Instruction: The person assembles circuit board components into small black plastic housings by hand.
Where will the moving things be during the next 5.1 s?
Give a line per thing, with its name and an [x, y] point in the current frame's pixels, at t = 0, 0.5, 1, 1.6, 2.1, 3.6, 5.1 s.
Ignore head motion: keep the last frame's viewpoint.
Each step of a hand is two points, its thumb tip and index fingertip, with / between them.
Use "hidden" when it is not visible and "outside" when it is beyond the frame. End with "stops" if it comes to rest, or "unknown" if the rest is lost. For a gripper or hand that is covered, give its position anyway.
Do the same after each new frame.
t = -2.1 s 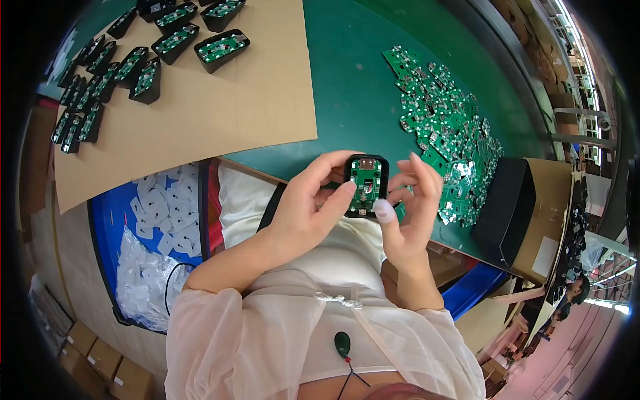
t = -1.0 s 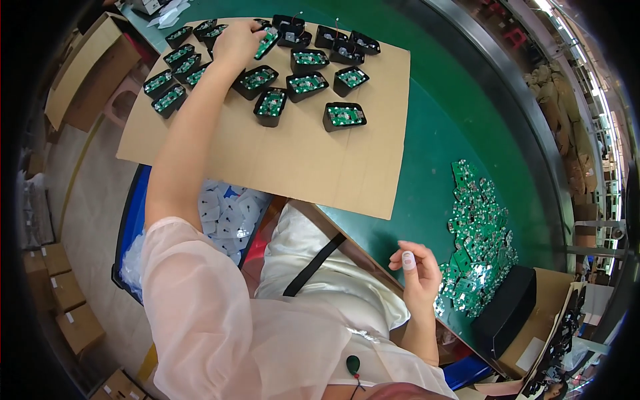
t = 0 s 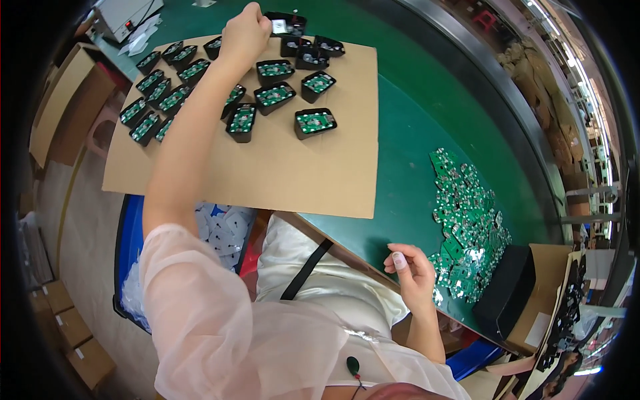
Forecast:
black plastic housing: [283, 25] [401, 230] [388, 249] [400, 236] [402, 230] [408, 239] [401, 245]
green circuit board: hidden hidden hidden hidden [411, 234] [407, 246] [410, 245]
left hand: [262, 16]/[253, 17] [380, 217]/[376, 216] [383, 250]/[392, 235] [393, 227]/[394, 224] [399, 226]/[397, 221] [402, 241]/[412, 233] [402, 250]/[414, 224]
right hand: [396, 255]/[391, 246] [404, 234]/[411, 221] [401, 267]/[399, 256] [452, 215]/[452, 204] [425, 250]/[440, 232] [416, 252]/[423, 247] [414, 263]/[420, 254]

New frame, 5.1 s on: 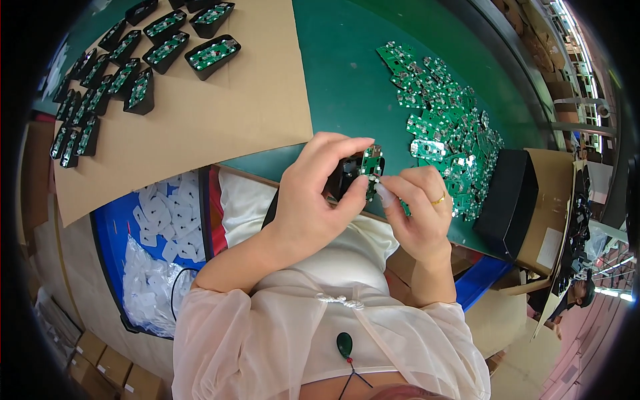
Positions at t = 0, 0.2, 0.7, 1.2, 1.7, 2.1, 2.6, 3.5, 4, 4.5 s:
black plastic housing: [350, 175] [349, 175] [351, 178] [353, 179] [355, 181] [357, 181] [362, 191] [366, 173] [366, 179] [375, 186]
green circuit board: [371, 170] [370, 170] [373, 172] [375, 173] [376, 175] [381, 177] [385, 181] [377, 200] [362, 209] [377, 188]
left hand: [361, 179]/[367, 141] [360, 181]/[367, 143] [358, 179]/[374, 145] [364, 183]/[375, 149] [364, 184]/[380, 151] [367, 184]/[376, 147] [372, 191]/[381, 156] [354, 189]/[358, 151] [369, 189]/[356, 170] [373, 199]/[360, 175]
right hand: [384, 191]/[387, 179] [385, 192]/[386, 177] [390, 194]/[389, 179] [388, 196]/[390, 181] [388, 196]/[388, 183] [383, 199]/[413, 143] [386, 182]/[388, 153] [404, 205]/[418, 187] [374, 225]/[370, 210] [383, 195]/[389, 188]

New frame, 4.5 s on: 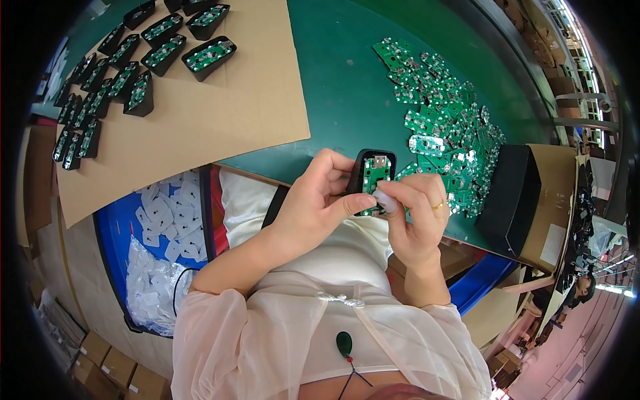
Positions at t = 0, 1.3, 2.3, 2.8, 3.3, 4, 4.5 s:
black plastic housing: [372, 181] [255, 132] [170, 107] stops
green circuit board: [374, 183] [266, 123] [170, 107] stops
black plastic housing: [200, 2] [200, 2] outside [332, 98] [347, 169] [336, 174] [364, 167]
green circuit board: hidden hidden hidden hidden hidden [383, 62] [382, 128]
left hand: [371, 194]/[357, 171] [263, 131]/[259, 112] [211, 4]/outside [324, 129]/[324, 34] [347, 194]/[357, 142] [335, 162]/[344, 146] [362, 160]/[375, 145]
right hand: [381, 191]/[386, 183] [328, 175]/[333, 134] [359, 177]/[351, 167] [386, 140]/[401, 111] [385, 170]/[388, 156] [394, 74]/[403, 63] [405, 127]/[407, 109]

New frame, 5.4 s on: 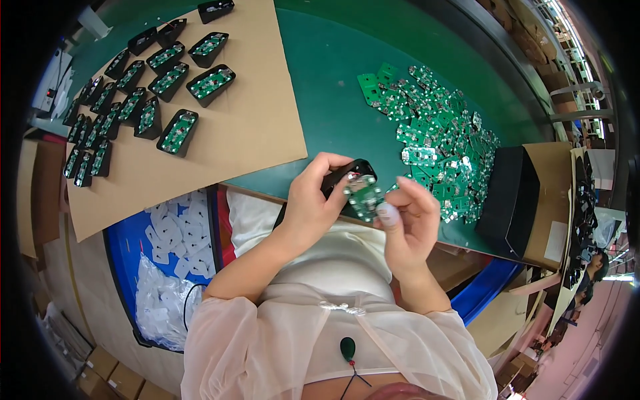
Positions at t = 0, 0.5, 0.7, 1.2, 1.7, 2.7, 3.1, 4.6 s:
black plastic housing: [349, 179] [353, 181] [358, 187] [349, 196] [346, 186] [352, 195] [347, 196] [354, 198]
green circuit board: [363, 196] [356, 183] [363, 188] [361, 195] [358, 189] [364, 196] [363, 197] [368, 193]
left hand: [350, 178]/[346, 164] [348, 183]/[347, 165] [351, 188]/[355, 168] [354, 196]/[354, 177] [351, 197]/[361, 190] [356, 198]/[356, 170] [356, 199]/[357, 170] [359, 199]/[361, 172]
right hand: [386, 203]/[403, 174] [370, 196]/[389, 170] [376, 199]/[392, 176] [365, 204]/[376, 184] [374, 198]/[380, 193] [375, 213]/[377, 201] [379, 216]/[376, 199] [368, 193]/[375, 162]

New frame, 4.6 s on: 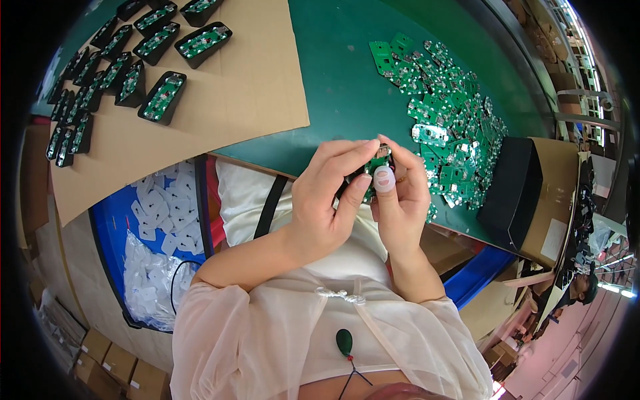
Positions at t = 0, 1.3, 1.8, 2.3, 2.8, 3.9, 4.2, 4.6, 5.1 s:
black plastic housing: [362, 174] [363, 170] [367, 177] [364, 174] [355, 174] [248, 51] stops
green circuit board: [377, 170] [373, 183] [370, 178] [369, 174] [359, 174] [249, 50] stops
black plastic housing: hidden hidden hidden hidden hidden hidden hidden outside [354, 164]
left hand: [368, 176]/[373, 146] [358, 176]/[359, 150] [358, 179]/[360, 150] [362, 185]/[360, 149] [353, 178]/[344, 145] [270, 28]/[259, 22] outside outside [348, 190]/[352, 137]
right hand: [376, 170]/[385, 136] [376, 194]/[381, 183] [380, 187]/[378, 176] [374, 183]/[374, 172] [360, 190]/[372, 146] [375, 167]/[371, 153] [383, 168]/[381, 157] [391, 167]/[395, 146] [385, 149]/[390, 133]

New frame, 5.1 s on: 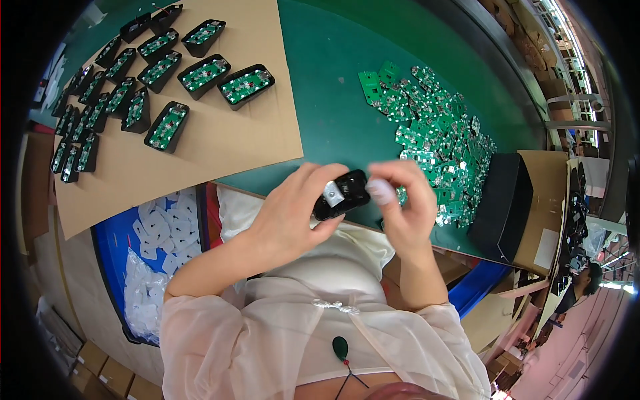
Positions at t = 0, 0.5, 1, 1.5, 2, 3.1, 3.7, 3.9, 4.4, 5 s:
black plastic housing: [342, 194] [341, 201] [322, 184] [319, 176] [336, 175] [351, 187] [342, 192] [341, 196] [345, 207] [341, 204]
green circuit board: [371, 87] [375, 96] [359, 99] [360, 85] [366, 201] [349, 190] [351, 196] [351, 201] [354, 213] [352, 203]
green circuit board: hidden [378, 111] [344, 120] stops
left hand: [339, 216]/[341, 167] [331, 209]/[334, 168] [315, 178]/[321, 164] [315, 171]/[320, 160] [332, 169]/[337, 160] [351, 191]/[350, 165] [350, 201]/[358, 192] [351, 197]/[350, 188] [355, 202]/[355, 188] [351, 200]/[349, 176]
right hand: [372, 178]/[376, 163] [389, 94]/[366, 77] [374, 105]/[369, 86] [375, 94]/[373, 86] [390, 206]/[400, 175] [364, 196]/[377, 175] [369, 203]/[373, 197] [365, 208]/[370, 191] [368, 209]/[374, 201] [366, 218]/[367, 208]

